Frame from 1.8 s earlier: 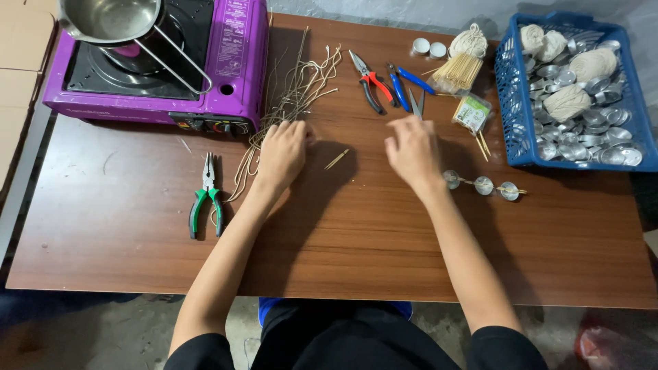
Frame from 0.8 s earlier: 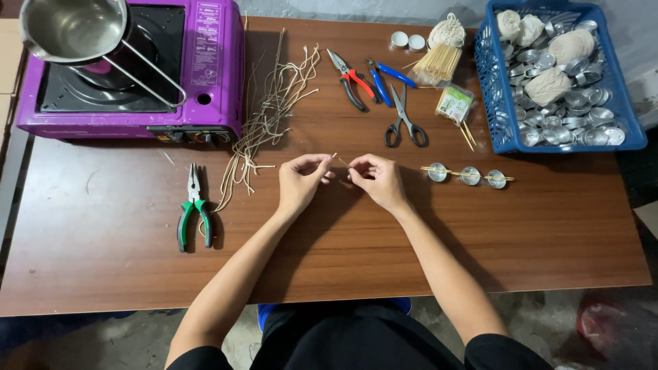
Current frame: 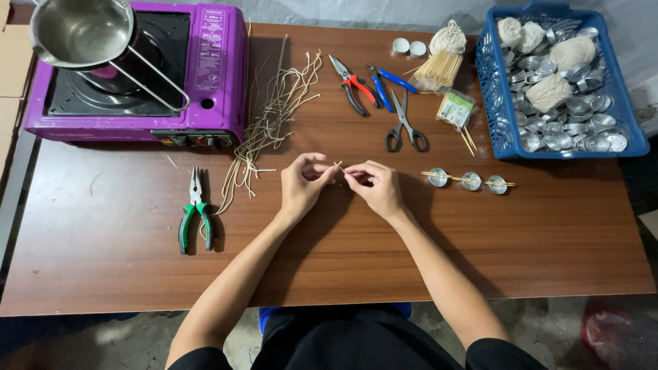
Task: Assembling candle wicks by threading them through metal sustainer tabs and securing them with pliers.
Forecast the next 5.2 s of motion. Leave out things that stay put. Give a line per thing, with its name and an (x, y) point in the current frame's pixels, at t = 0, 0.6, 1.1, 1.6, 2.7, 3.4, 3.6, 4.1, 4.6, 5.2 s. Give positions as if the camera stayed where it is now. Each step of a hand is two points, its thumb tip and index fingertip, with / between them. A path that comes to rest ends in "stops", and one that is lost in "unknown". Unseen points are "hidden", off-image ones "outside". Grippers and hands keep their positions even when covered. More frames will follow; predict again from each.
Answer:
pair of wooden toothpicks: (341, 169) (340, 168) (342, 169) (341, 170) (342, 181) stops
left hand: (337, 169)/(327, 158) (340, 175)/(323, 164) (337, 167)/(339, 160) (343, 173)/(343, 167) (343, 181)/(339, 175) (343, 178)/(339, 177) (342, 176)/(339, 174) (342, 175)/(339, 174) (339, 179)/(338, 181) (336, 174)/(336, 177)
right hand: (345, 177)/(345, 170) (345, 173)/(341, 168) (347, 173)/(344, 166) (346, 175)/(343, 169) (346, 186)/(342, 181) (345, 184)/(341, 180) (344, 179)/(341, 174) (344, 175)/(340, 175) (338, 184)/(333, 181) (343, 178)/(337, 176)

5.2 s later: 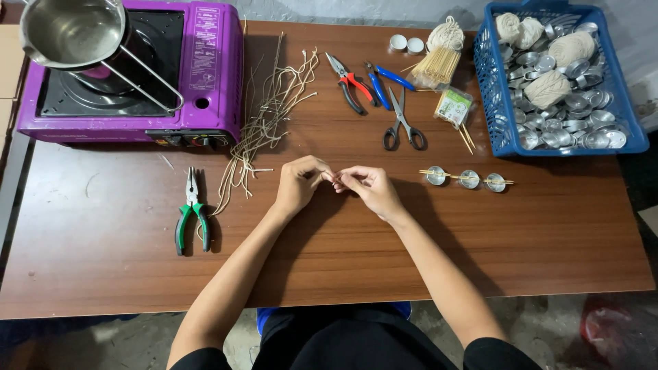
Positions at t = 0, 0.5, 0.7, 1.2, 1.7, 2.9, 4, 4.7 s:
left hand: (334, 173)/(334, 175) (338, 176)/(336, 178) (336, 176)/(336, 177) (336, 167)/(333, 161) (341, 171)/(339, 167) (336, 169)/(335, 177) (342, 175)/(340, 166) (337, 173)/(336, 167)
right hand: (341, 176)/(335, 175) (336, 181)/(332, 176) (336, 182)/(332, 177) (347, 174)/(345, 156) (343, 174)/(342, 170) (340, 168)/(341, 166) (342, 169)/(341, 169) (340, 170)/(337, 171)

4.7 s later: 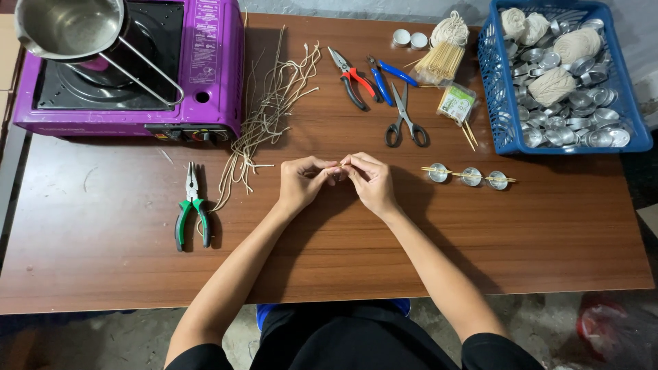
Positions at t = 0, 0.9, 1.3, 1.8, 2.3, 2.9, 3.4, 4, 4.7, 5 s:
pair of wooden toothpicks: (341, 166) (341, 164) (341, 163) (343, 162) (341, 163) (355, 164) stops
short white wick piece: hidden hidden hidden (339, 160) (337, 160) (355, 165) stops
aluminium tealight cup: hidden hidden hidden hidden hidden hidden hidden (535, 86) (367, 189) (366, 191)
left hand: (339, 169)/(338, 163) (343, 168)/(340, 160) (343, 166)/(339, 162) (337, 162)/(333, 156) (335, 159)/(330, 157) (336, 168)/(324, 162) (334, 164)/(327, 167) (336, 165)/(330, 158) (343, 167)/(339, 161) (341, 168)/(335, 164)
right hand: (342, 166)/(339, 167) (342, 164)/(338, 161) (341, 164)/(337, 162) (352, 162)/(350, 156) (352, 169)/(351, 163) (385, 156)/(384, 150) (531, 103)/(535, 89) (524, 88)/(536, 78) (372, 201)/(364, 179) (366, 202)/(362, 175)

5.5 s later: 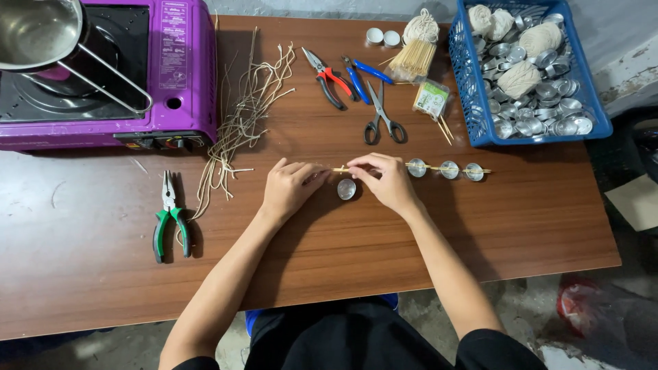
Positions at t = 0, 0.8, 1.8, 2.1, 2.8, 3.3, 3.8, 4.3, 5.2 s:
pair of wooden toothpicks: (341, 171) (325, 156) (345, 186) (346, 187) (341, 190) (341, 192) (343, 193) stops
short white wick piece: (342, 170) (325, 155) (344, 186) (346, 187) (342, 190) (341, 193) stops
left hand: (326, 173)/(323, 171) (310, 164)/(309, 161) (330, 189)/(331, 183) (331, 191)/(332, 184) (334, 196)/(334, 189) (334, 197)/(335, 190) (334, 199)/(335, 191) (330, 200)/(332, 192) (329, 204)/(332, 195)
right hand: (351, 169)/(348, 163) (337, 200)/(342, 180) (346, 194)/(346, 181) (348, 190)/(348, 185) (347, 190)/(345, 188) (346, 190)/(343, 188) (354, 194)/(352, 192) stops

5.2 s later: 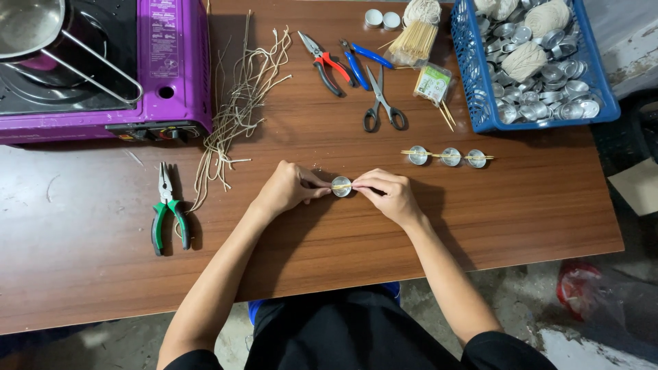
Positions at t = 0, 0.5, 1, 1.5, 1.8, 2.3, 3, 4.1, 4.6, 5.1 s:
pair of wooden toothpicks: (341, 186) (342, 186) (343, 187) (359, 170) (382, 155) stops
short white wick piece: (341, 186) (342, 186) (343, 187) (359, 170) (382, 155) stops
aluminium tealight cup: (341, 187) (341, 187) (341, 187) (358, 171) (380, 155) stops
aluminium tealight cup: hidden hidden hidden hidden hidden hidden hidden (556, 74) (560, 68) (359, 171)
left hand: (328, 193)/(332, 184) (327, 195)/(331, 183) (322, 195)/(320, 172) (322, 191)/(320, 172) (322, 191)/(320, 173) (323, 191)/(321, 173) (323, 192)/(321, 174) (324, 163)/(325, 162) (323, 162)/(323, 162) (298, 146)/(305, 148)
right hand: (356, 185)/(352, 186) (356, 186)/(354, 186) (347, 199)/(347, 173) (360, 184)/(360, 163) (383, 168)/(384, 146) (386, 165)/(387, 145) (386, 167)/(386, 145) (547, 84)/(566, 64) (545, 77)/(567, 64) (353, 185)/(353, 161)

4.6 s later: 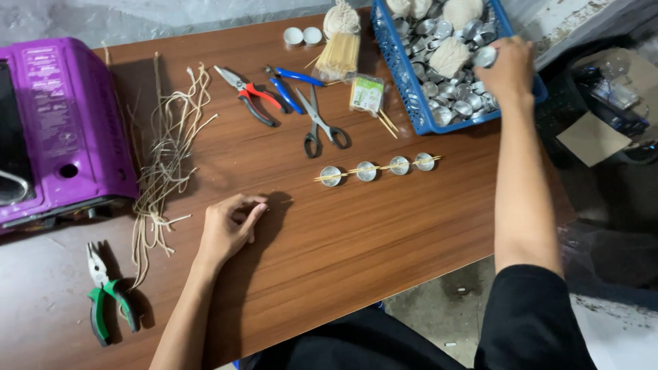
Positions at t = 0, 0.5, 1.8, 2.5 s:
aluminium tealight cup: (485, 58) (300, 215) (281, 255) (281, 255)
white wick string: (178, 220) (178, 220) (187, 214) (215, 208)
left hand: (264, 206)/(266, 205) (232, 196)/(241, 197) (185, 216)/(175, 214) (222, 212)/(213, 202)
right hand: (473, 69)/(491, 53) (296, 231)/(291, 206) (283, 246)/(276, 222) (231, 208)/(221, 206)

